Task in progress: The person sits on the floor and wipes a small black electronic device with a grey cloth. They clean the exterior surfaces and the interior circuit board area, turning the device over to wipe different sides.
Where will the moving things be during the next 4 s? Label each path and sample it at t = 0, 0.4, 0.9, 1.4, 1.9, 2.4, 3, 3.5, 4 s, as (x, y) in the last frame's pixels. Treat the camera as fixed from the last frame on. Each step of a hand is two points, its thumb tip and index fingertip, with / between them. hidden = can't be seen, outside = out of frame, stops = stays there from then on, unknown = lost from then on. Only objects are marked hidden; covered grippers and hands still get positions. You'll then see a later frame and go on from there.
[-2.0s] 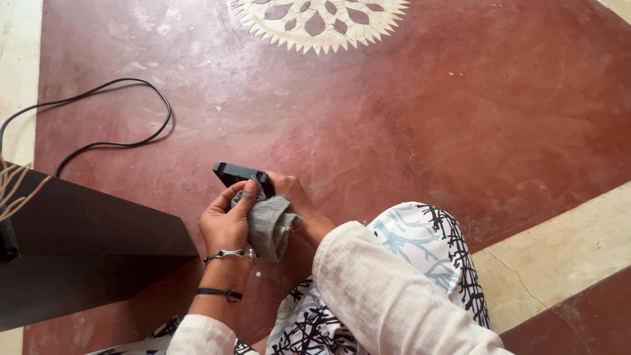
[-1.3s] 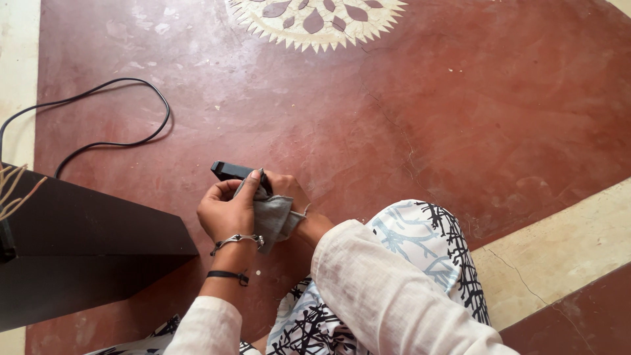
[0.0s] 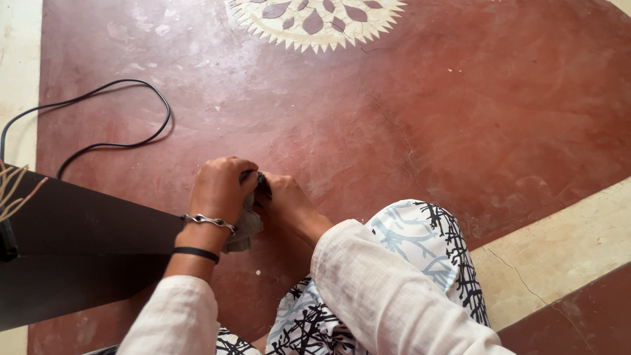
small black and silver electronic panel: (260, 185) (257, 183) (250, 166) (236, 180) (238, 176) (235, 175) (237, 176) (242, 175) (239, 179)
grey cloth: (247, 222) (257, 222) (254, 220) (246, 228) (251, 225) (275, 227) (274, 171) (226, 181) (265, 159)
left hand: (254, 174)/(254, 168) (253, 174)/(253, 171) (229, 180)/(214, 165) (223, 190)/(232, 189) (225, 196)/(232, 196) (217, 191)/(228, 188) (209, 191)/(223, 186) (218, 195)/(225, 190) (215, 196)/(225, 195)
right hand: (255, 189)/(254, 181) (262, 190)/(256, 182) (259, 180)/(262, 173) (247, 191)/(238, 178) (242, 202)/(232, 188) (258, 190)/(236, 169) (272, 153)/(287, 129) (233, 211)/(213, 186) (254, 177)/(251, 162)

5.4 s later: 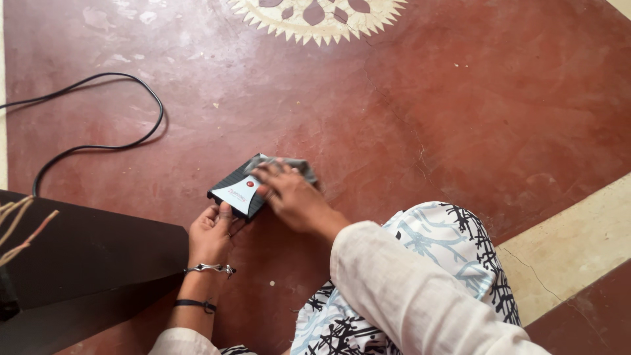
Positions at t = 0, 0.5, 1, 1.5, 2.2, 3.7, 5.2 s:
grey cloth: (286, 168) (273, 173) (268, 176) (265, 180) (277, 165) (260, 152) (267, 166)
left hand: (226, 202)/(236, 203) (226, 204)/(235, 205) (238, 203)/(236, 200) (240, 207)/(235, 201) (243, 207)/(235, 201) (244, 206)/(235, 202) (215, 202)/(229, 201)
right hand: (259, 189)/(253, 170) (242, 211)/(237, 186) (248, 206)/(239, 181) (248, 211)/(236, 190) (261, 186)/(252, 167) (261, 180)/(254, 156) (286, 204)/(260, 169)

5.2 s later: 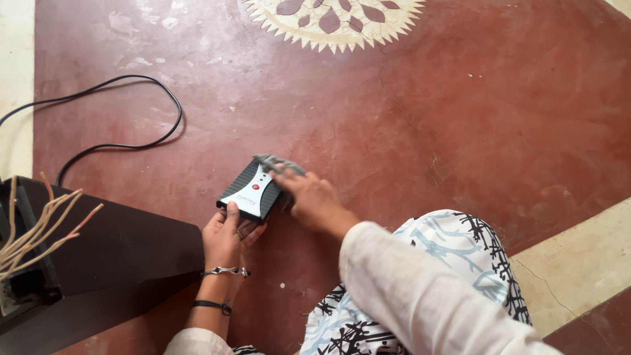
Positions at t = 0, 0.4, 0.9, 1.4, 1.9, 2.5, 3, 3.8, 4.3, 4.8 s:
small black and silver electronic panel: (255, 187) (250, 185) (250, 186) (264, 192) (266, 183) (258, 177) (273, 187) outside hidden hidden
grey cloth: (282, 169) (263, 188) (286, 172) (286, 164) (301, 198) (306, 195) (306, 168) (366, 303) stops
left hand: (231, 202)/(244, 202) (224, 202)/(238, 204) (223, 201)/(240, 204) (243, 204)/(245, 199) (243, 203)/(240, 197) (270, 208)/(254, 203) (281, 219)/(279, 213) (271, 230)/(269, 204) (241, 249)/(232, 216) (260, 232)/(253, 195)
right hand: (300, 207)/(274, 171) (281, 222)/(244, 205) (297, 205)/(270, 180) (269, 201)/(260, 172) (285, 174)/(294, 156) (305, 181)/(302, 163) (278, 194)/(277, 180) (274, 208)/(247, 194) (242, 227)/(200, 218) (269, 189)/(244, 180)

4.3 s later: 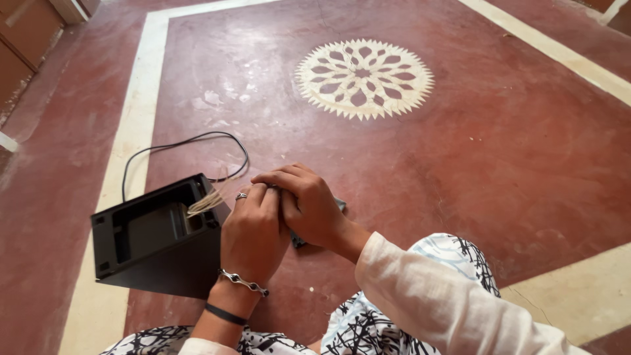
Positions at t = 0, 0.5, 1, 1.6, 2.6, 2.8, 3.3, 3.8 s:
grey cloth: (339, 205) (339, 205) (331, 182) (338, 174) (213, 233) (105, 323) hidden outside
left hand: (279, 206)/(274, 184) (290, 208)/(286, 181) (319, 224)/(317, 199) (312, 222)/(318, 206) (248, 209)/(235, 174) (224, 211)/(206, 161) (98, 224)/(113, 170) (121, 247)/(136, 212)
right hand: (281, 187)/(258, 178) (297, 177)/(281, 172) (319, 194)/(315, 191) (328, 184)/(321, 178) (239, 201)/(242, 188) (211, 198)/(220, 192) (143, 214)/(146, 201) (138, 243)/(126, 186)

